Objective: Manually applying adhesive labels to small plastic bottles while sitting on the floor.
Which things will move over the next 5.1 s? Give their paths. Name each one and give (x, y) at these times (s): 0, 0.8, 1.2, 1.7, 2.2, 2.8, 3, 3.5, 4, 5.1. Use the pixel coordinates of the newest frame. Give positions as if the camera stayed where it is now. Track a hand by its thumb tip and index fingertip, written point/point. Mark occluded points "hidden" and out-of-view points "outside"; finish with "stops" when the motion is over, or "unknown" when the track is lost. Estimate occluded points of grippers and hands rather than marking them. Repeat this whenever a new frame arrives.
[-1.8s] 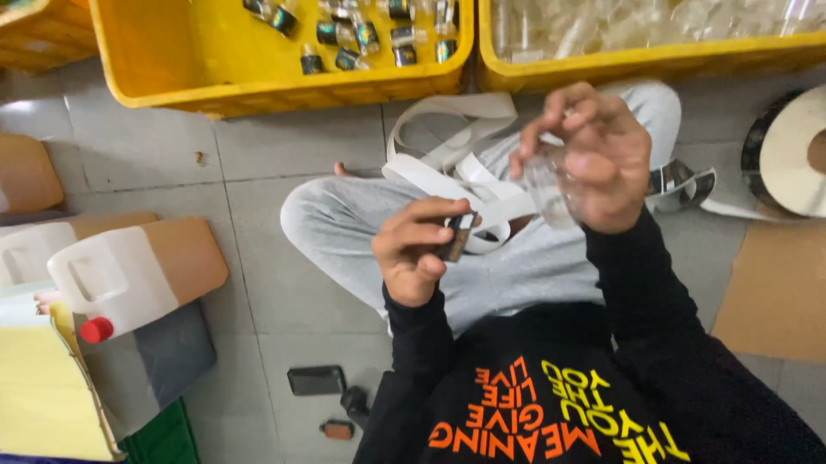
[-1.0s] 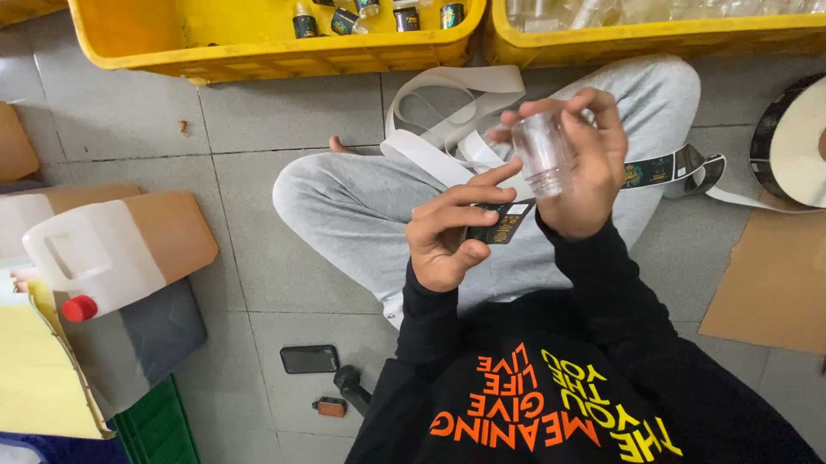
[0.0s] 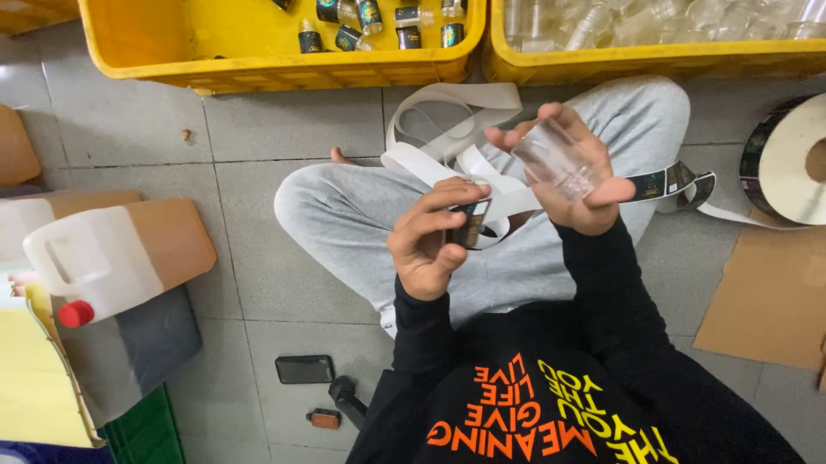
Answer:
clear plastic bottle: (556, 160) (558, 193) (555, 195) (555, 197) (557, 197) (559, 197) (558, 196) (559, 195) (565, 195) (535, 178)
black printed label: (470, 223) (496, 209) (494, 210) (496, 209) (499, 207) (502, 204) (504, 202) (506, 200) (529, 196) (514, 181)
left hand: (463, 253)/(467, 218) (513, 237)/(505, 211) (515, 234)/(507, 209) (517, 235)/(509, 210) (519, 229)/(510, 207) (524, 227)/(516, 203) (527, 225)/(517, 201) (533, 226)/(525, 201) (535, 236)/(504, 188) (495, 195)/(494, 195)
right hand: (620, 193)/(539, 105) (598, 235)/(552, 134) (590, 243)/(555, 137) (591, 245)/(555, 140) (590, 244)/(555, 140) (598, 242)/(555, 140) (601, 242)/(556, 140) (603, 241)/(553, 140) (621, 237)/(557, 136) (573, 195)/(525, 136)

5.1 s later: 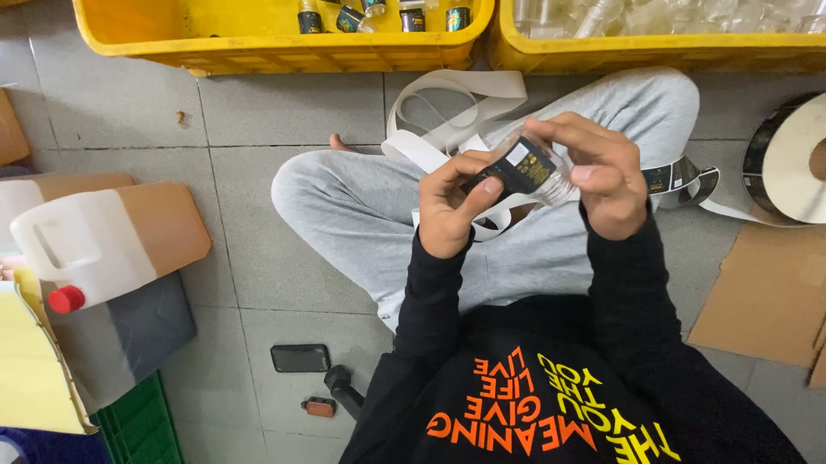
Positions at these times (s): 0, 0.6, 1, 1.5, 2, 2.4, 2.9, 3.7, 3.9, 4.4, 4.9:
clear plastic bottle: (538, 168) (540, 150) (546, 149) (562, 143) (561, 142) (561, 139) (560, 157) (539, 172) (531, 175) (524, 213) (536, 198)
black printed label: (516, 170) (508, 173) (513, 175) (526, 175) (526, 176) (527, 170) (549, 162) (541, 174) (536, 176) (539, 208) (554, 188)
left hand: (497, 184)/(496, 184) (495, 184)/(490, 194) (500, 185)/(492, 200) (511, 188)/(499, 208) (511, 191)/(496, 212) (514, 189)/(504, 203) (529, 185)/(524, 184) (521, 196)/(508, 186) (522, 201)/(505, 185) (501, 194)/(500, 183) (502, 207)/(505, 175)
right hand: (576, 185)/(529, 124) (531, 182)/(539, 116) (537, 182)/(551, 114) (549, 173)/(561, 110) (550, 172)/(560, 109) (558, 163)/(558, 104) (580, 181)/(566, 119) (581, 189)/(543, 145) (579, 182)/(529, 149) (581, 173)/(508, 193) (592, 155)/(520, 187)

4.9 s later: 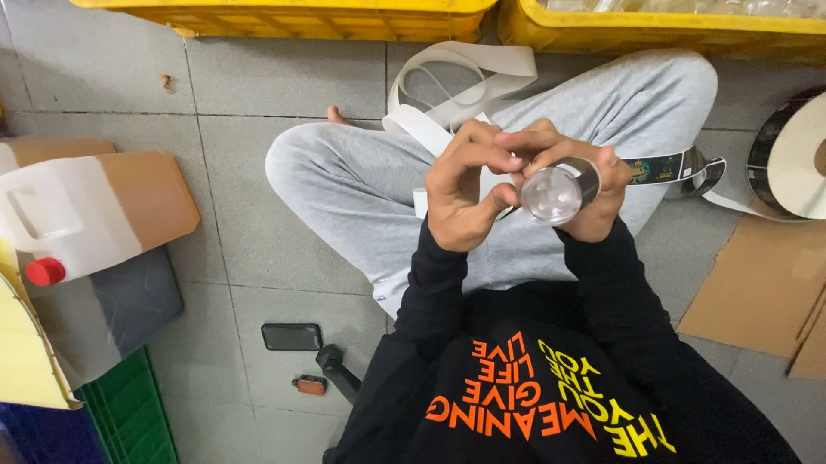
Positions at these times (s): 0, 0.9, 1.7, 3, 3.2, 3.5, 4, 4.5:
clear plastic bottle: (559, 191) (555, 168) (541, 159) outside stops
black printed label: (580, 180) (557, 193) (540, 168) outside stops
black printed label: hidden hidden hidden (618, 166) (617, 162) (622, 148) (603, 163) (585, 164)
white label backing strip: (441, 116) (441, 116) (441, 116) (461, 141) (461, 143) (455, 141) (462, 137) (463, 138)
left hand: (520, 199)/(525, 164) (537, 198)/(517, 176) (535, 197)/(520, 121) (572, 173)/(573, 137) (570, 160)/(569, 156) (572, 149)/(578, 138) (560, 169)/(568, 172) (549, 177)/(559, 187)
right hand: (612, 147)/(533, 177) (556, 212)/(560, 134) (556, 185)/(542, 144) (586, 166)/(598, 151) (578, 161)/(603, 137) (593, 161)/(629, 127) (551, 180)/(584, 162) (557, 196)/(570, 180)

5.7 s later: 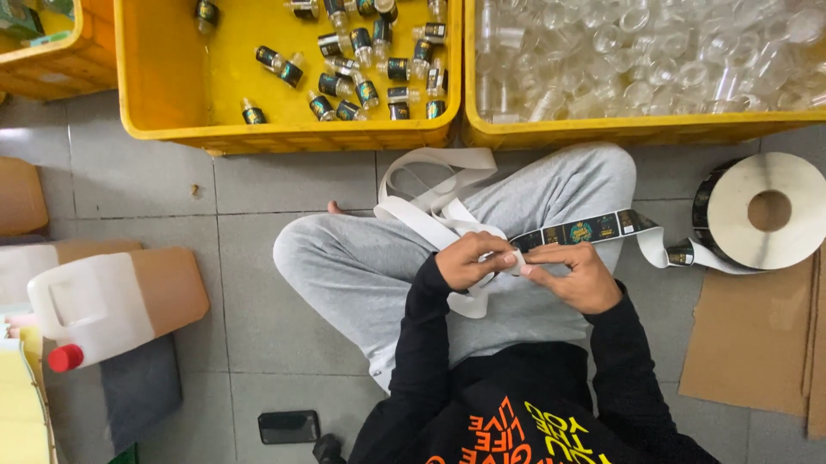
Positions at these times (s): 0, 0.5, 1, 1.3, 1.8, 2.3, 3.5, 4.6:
black printed label: (527, 242) (526, 246) (594, 230) (648, 190) (519, 222) (496, 218) (493, 262) (472, 259)
left hand: (510, 255)/(507, 267) (511, 256)/(509, 270) (478, 245)/(483, 246) (467, 241)/(467, 234) (456, 211)/(493, 213) (470, 220)/(485, 193) (497, 287)/(504, 246) (469, 272)/(479, 248)
right hand: (525, 274)/(523, 263) (527, 274)/(522, 270) (623, 228)/(623, 222) (666, 218)/(668, 205) (549, 240)/(542, 233) (522, 255)/(521, 253) (509, 256)/(509, 258) (555, 78)/(567, 57)

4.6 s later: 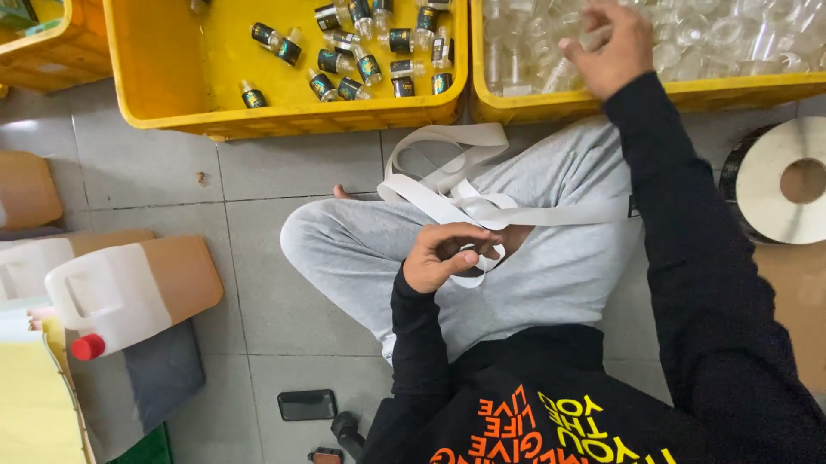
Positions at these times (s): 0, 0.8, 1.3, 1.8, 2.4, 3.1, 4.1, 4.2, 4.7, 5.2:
clear plastic bottle: (591, 39) (560, 120) (546, 205) (565, 232) (525, 225) (562, 240) (531, 266) (534, 269) (540, 282) (538, 285)
black printed label: (480, 247) (467, 230) (475, 251) (478, 277) (469, 285) (470, 271) (468, 271) (473, 271) (494, 280) (498, 279)
left hand: (477, 261)/(487, 236) (465, 247)/(472, 219) (478, 267)/(487, 238) (489, 294)/(500, 264) (485, 301)/(487, 266) (486, 287)/(482, 253) (492, 296)/(481, 266) (498, 299)/(489, 269) (517, 305)/(512, 282) (520, 304)/(515, 282)
right hand: (570, 44)/(583, 19) (559, 145)/(575, 96) (567, 243)/(564, 155) (602, 261)/(558, 169) (553, 264)/(534, 163) (516, 231)/(569, 232) (517, 316)/(591, 233) (523, 318)/(597, 235) (525, 324)/(604, 251) (525, 327)/(598, 261)

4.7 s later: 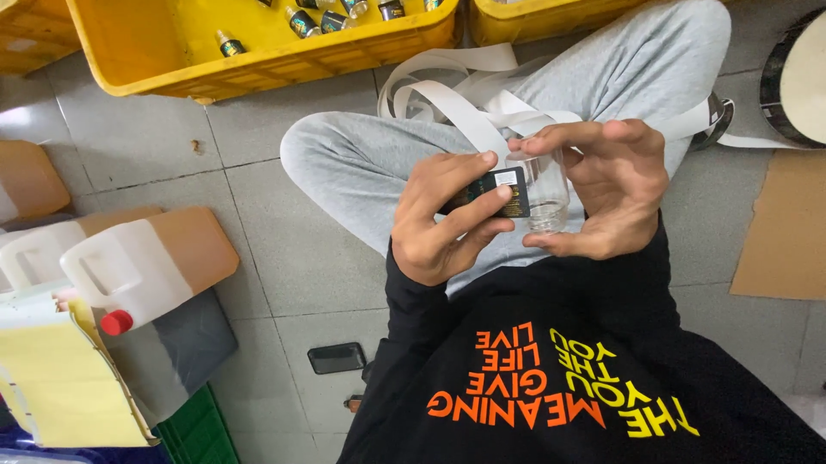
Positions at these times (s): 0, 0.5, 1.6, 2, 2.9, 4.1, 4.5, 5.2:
clear plastic bottle: (542, 191) (540, 194) (540, 196) (537, 197) (559, 196) (587, 197) (594, 191) (606, 170)
black printed label: (490, 193) (495, 193) (498, 193) (499, 192) (515, 193) (564, 184) (566, 181) (570, 166)
left hand: (518, 220)/(508, 192) (522, 218)/(512, 191) (524, 220)/(517, 192) (526, 220)/(519, 191) (509, 241)/(492, 169) (524, 197)/(502, 174) (532, 191)/(505, 176) (547, 174)/(512, 157)
right hand: (533, 243)/(611, 135) (532, 246)/(604, 148) (534, 248)/(590, 168) (527, 252)/(545, 214) (546, 248)/(573, 210) (615, 247)/(631, 171) (630, 238)/(634, 160) (657, 191)/(629, 124)

